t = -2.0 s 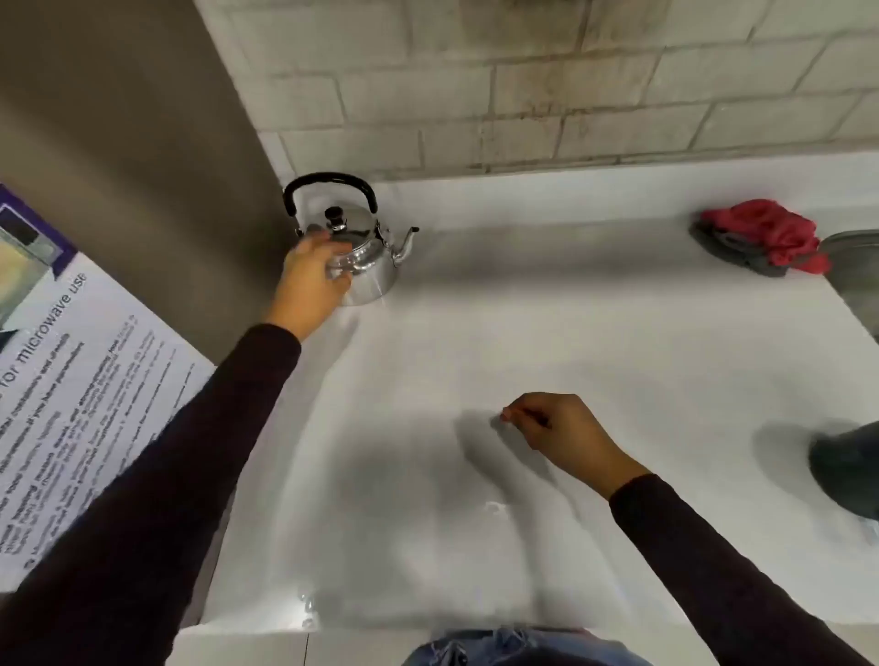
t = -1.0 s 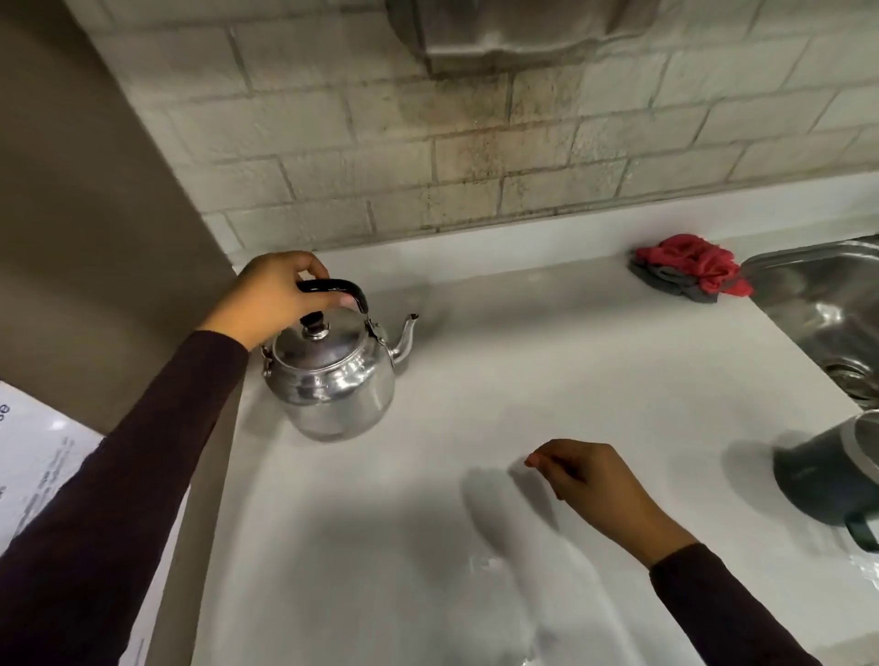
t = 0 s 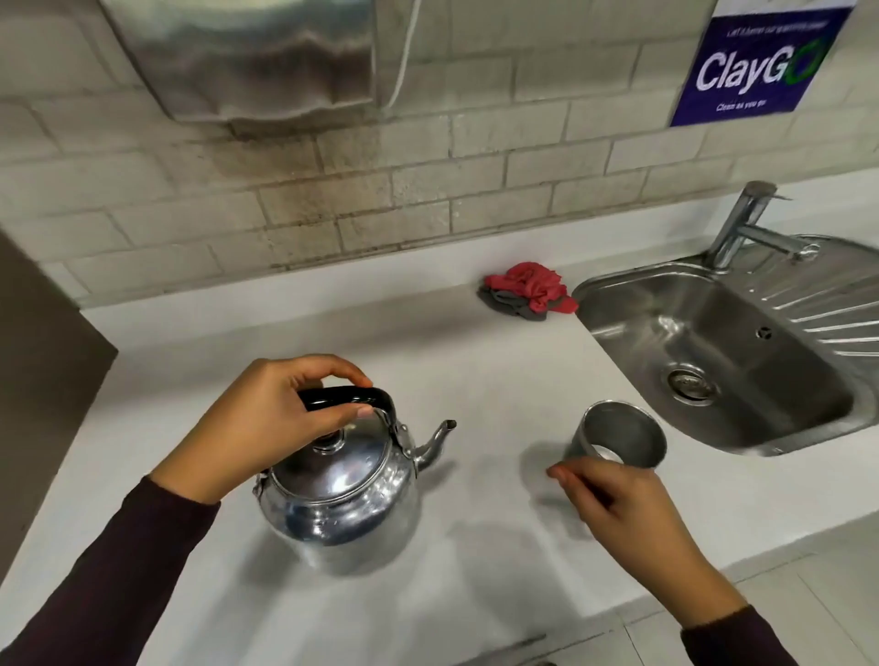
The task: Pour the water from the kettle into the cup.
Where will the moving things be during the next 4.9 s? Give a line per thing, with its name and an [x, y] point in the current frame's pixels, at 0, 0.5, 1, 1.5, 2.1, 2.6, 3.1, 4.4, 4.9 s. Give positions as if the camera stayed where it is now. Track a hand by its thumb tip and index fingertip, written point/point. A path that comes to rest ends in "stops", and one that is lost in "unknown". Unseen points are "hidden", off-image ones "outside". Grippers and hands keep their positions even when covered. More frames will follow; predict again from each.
silver kettle with black handle: [339, 483] [506, 489] [557, 461] [557, 441] [552, 424] [541, 423] [505, 415] [499, 411] [513, 414]
dark green metal mug: [617, 444] [617, 444] [617, 444] [599, 453] stops
left hand: [368, 414]/[370, 385] [528, 414]/[509, 387] [589, 387]/[582, 363] [605, 379]/[594, 355] [616, 373]/[610, 352] [613, 371]/[608, 351] [577, 362]/[584, 345] [586, 357]/[585, 339] [590, 351]/[584, 331]
right hand: [555, 479]/[548, 485] [686, 477]/[691, 488] [663, 488]/[669, 507] [621, 484]/[618, 531] [609, 482]/[631, 529] [611, 482]/[632, 528] [612, 481]/[628, 529] [612, 484]/[629, 529] [619, 483]/[630, 529]

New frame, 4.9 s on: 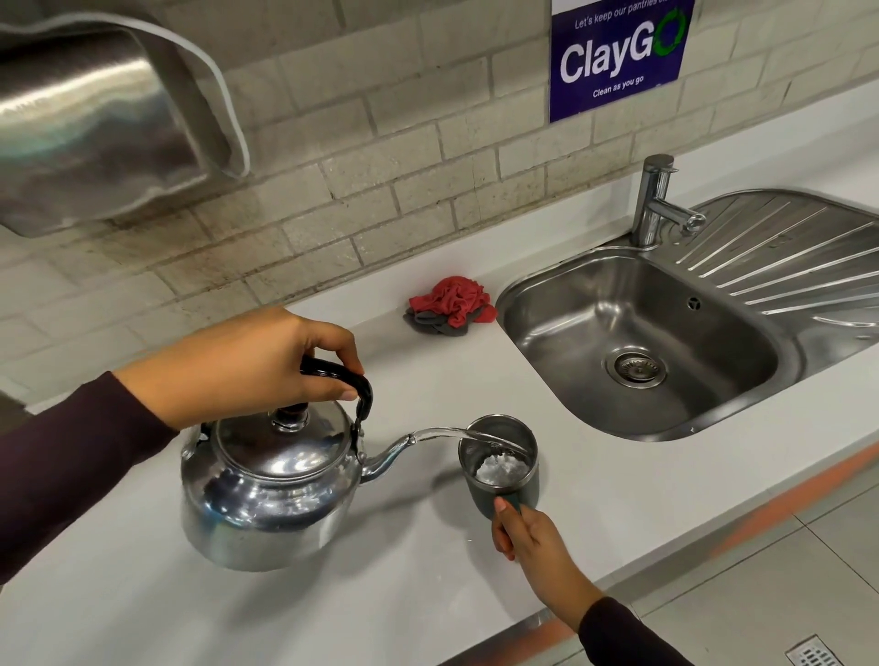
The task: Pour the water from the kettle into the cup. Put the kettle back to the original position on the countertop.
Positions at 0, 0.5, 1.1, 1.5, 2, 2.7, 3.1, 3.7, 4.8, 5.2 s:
silver kettle with black handle: [272, 478] [337, 502] [309, 541] [225, 585] [68, 543] [50, 449] [49, 453] [49, 453] [49, 453] [65, 451]
left hand: [359, 398]/[369, 375] [346, 429]/[347, 403] [304, 469]/[294, 442] [214, 498]/[204, 480] [72, 449]/[63, 478] [47, 380]/[35, 408] [23, 388]/[42, 395] [195, 535]/[193, 533] [73, 404]/[20, 391] [72, 423]/[25, 404]
right hand: [496, 499]/[510, 545] [493, 504]/[489, 542] [524, 476]/[538, 510] [379, 482]/[406, 514] [248, 511]/[261, 543] [202, 510]/[210, 539] [203, 517]/[207, 549] [234, 533]/[245, 569] [183, 528]/[193, 560] [198, 535]/[202, 571]

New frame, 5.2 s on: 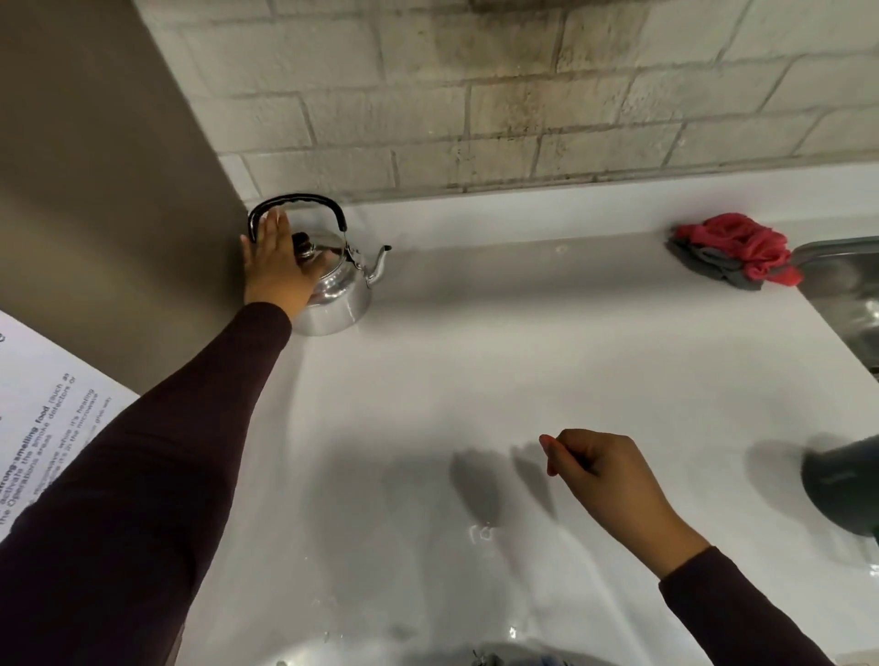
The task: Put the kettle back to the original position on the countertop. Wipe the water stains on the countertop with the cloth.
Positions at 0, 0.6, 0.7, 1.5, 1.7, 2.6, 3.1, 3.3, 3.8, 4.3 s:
silver kettle with black handle: [327, 282] [328, 286] [328, 286] [355, 281] stops
dark green metal mug: [845, 485] [845, 485] [845, 485] [845, 485] [845, 485] [845, 485] [842, 472] [825, 470] [748, 451] [736, 446]
pinkish-red cloth: [738, 242] [738, 242] [738, 242] [738, 242] [738, 242] outside outside outside [780, 430] [834, 517]
left hand: [329, 251]/[278, 212] [318, 237]/[276, 220] [313, 235]/[282, 227] [749, 419]/[795, 421] [812, 422]/[863, 417] outside outside outside outside [855, 492]/outside
right hand: [544, 438]/[559, 482] [548, 438]/[562, 478] [544, 435]/[558, 475] [875, 343]/outside [875, 314]/[871, 316] outside outside outside [823, 472]/[819, 413] outside/[867, 533]

